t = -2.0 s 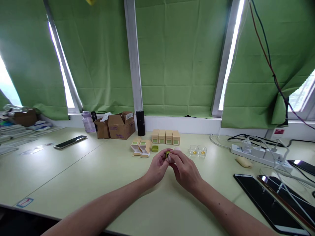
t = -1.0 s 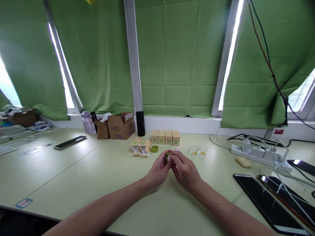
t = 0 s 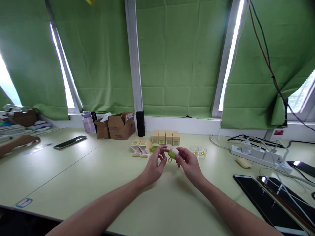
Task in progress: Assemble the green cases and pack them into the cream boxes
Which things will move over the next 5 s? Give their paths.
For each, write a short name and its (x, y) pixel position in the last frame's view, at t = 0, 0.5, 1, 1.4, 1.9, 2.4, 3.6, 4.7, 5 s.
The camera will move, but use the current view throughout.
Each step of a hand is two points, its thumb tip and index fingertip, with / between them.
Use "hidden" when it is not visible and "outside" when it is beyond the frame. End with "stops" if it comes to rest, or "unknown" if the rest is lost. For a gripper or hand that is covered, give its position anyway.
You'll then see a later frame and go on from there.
green case lid with white insert: (172, 154) (173, 159) (171, 155) (170, 156) (166, 151) (164, 149) (160, 146) (164, 151) (165, 152)
clear case base: (194, 151) (194, 151) (194, 151) (194, 151) hidden hidden (179, 155) (171, 161) (171, 160)
left hand: (167, 157)/(168, 148) (170, 163)/(174, 151) (173, 161)/(171, 152) (173, 157)/(174, 159) (166, 151)/(169, 155) (164, 149)/(166, 154) (160, 147)/(162, 149) (166, 151)/(166, 153) (168, 153)/(168, 153)
right hand: (175, 154)/(175, 151) (179, 151)/(174, 160) (181, 150)/(177, 162) (179, 153)/(176, 163) (193, 153)/(189, 154) (190, 162)/(184, 162) (185, 152)/(175, 153) (174, 163)/(174, 159) (174, 163)/(172, 158)

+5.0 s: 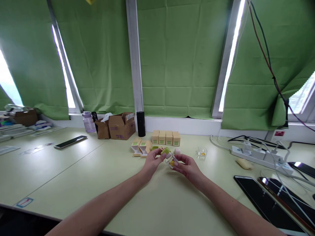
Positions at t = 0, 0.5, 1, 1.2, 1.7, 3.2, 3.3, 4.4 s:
green case lid with white insert: (166, 152) (168, 155) (169, 156) (169, 157) (171, 157) (178, 153) (178, 152) (170, 159)
clear case base: (172, 161) (173, 161) (173, 161) (173, 162) (173, 161) (180, 158) (179, 158) (170, 165)
left hand: (168, 153)/(169, 153) (171, 157)/(171, 155) (172, 159)/(171, 156) (173, 160)/(172, 158) (172, 158)/(171, 153) (168, 154)/(169, 151) (169, 154)/(169, 152) (170, 166)/(170, 155)
right hand: (174, 163)/(173, 158) (174, 163)/(173, 158) (174, 164)/(173, 158) (173, 165)/(174, 158) (173, 163)/(175, 153) (183, 153)/(180, 152) (183, 153)/(180, 151) (180, 162)/(182, 150)

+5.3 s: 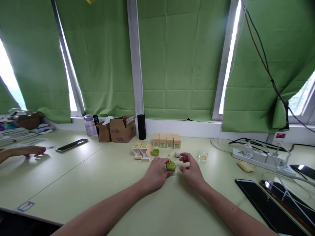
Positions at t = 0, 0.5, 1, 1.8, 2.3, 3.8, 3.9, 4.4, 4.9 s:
cream box with green label: (146, 151) (146, 151) (147, 148) (149, 139) (179, 147) (170, 166) (170, 166) (173, 163) (176, 153)
left hand: (171, 173)/(171, 163) (170, 166)/(168, 158) (150, 154)/(149, 155) (154, 150)/(158, 146) (174, 173)/(184, 161) (165, 162)/(165, 157) (165, 163)/(165, 156) (167, 164)/(168, 152) (167, 163)/(165, 148)
right hand: (181, 167)/(180, 156) (181, 168)/(180, 157) (181, 166)/(179, 157) (180, 160)/(180, 155) (179, 154)/(179, 151) (179, 170)/(173, 161) (182, 170)/(173, 161) (180, 170)/(178, 156) (180, 165)/(185, 150)

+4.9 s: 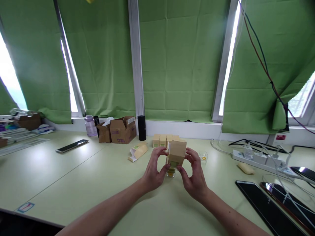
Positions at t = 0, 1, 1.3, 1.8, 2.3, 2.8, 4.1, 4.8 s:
left hand: (168, 163)/(166, 149) (166, 159)/(170, 151) (168, 163)/(171, 150) (168, 161)/(169, 150) (167, 160)/(169, 151) (167, 161)/(170, 153) (176, 177)/(172, 149) (174, 170)/(171, 149)
right hand: (181, 166)/(185, 152) (182, 161)/(176, 155) (184, 160)/(178, 153) (181, 162)/(176, 153) (179, 164)/(176, 154) (178, 163)/(177, 155) (182, 160)/(179, 153) (181, 161)/(177, 153)

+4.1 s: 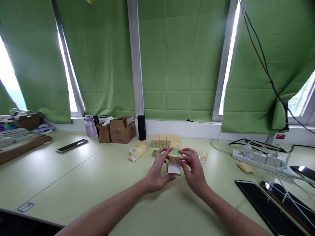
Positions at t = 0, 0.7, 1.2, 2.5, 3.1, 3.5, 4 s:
cream box with green label: (175, 157) (174, 155) (174, 155) (172, 154) (172, 155) (172, 155) (172, 151)
left hand: (176, 177)/(172, 149) (174, 170)/(171, 149) (173, 168)/(171, 150) (170, 163)/(168, 152) (170, 160)/(167, 154) (170, 160)/(167, 155) (165, 158)/(168, 150)
right hand: (182, 159)/(179, 153) (181, 161)/(177, 153) (180, 162)/(177, 154) (177, 167)/(175, 158) (178, 165)/(175, 158) (178, 164)/(174, 158) (178, 164)/(173, 156)

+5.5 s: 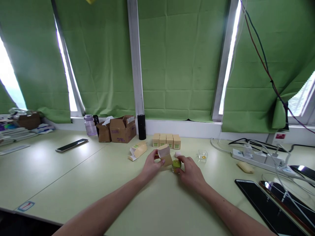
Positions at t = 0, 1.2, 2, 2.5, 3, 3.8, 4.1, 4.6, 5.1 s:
green case lid with white insert: (177, 163) (180, 162) (184, 154) (182, 153) (180, 155) (176, 162) (175, 164) (173, 167) (172, 169)
clear case base: (176, 169) (180, 168) (182, 158) (177, 154) (176, 156) (172, 167) (173, 169) hidden hidden
cream box with green label: (165, 156) (170, 167) (170, 170) (173, 175) stops
left hand: (166, 160)/(163, 152) (166, 158)/(167, 156) (160, 165)/(167, 151) (164, 168)/(173, 153) stops
right hand: (180, 169)/(177, 159) (184, 166)/(181, 159) (184, 158)/(185, 152) (183, 158)/(185, 150) (182, 160)/(183, 151) (179, 169)/(177, 162) (179, 172)/(176, 165) (177, 166)/(175, 169) (176, 167)/(176, 171)

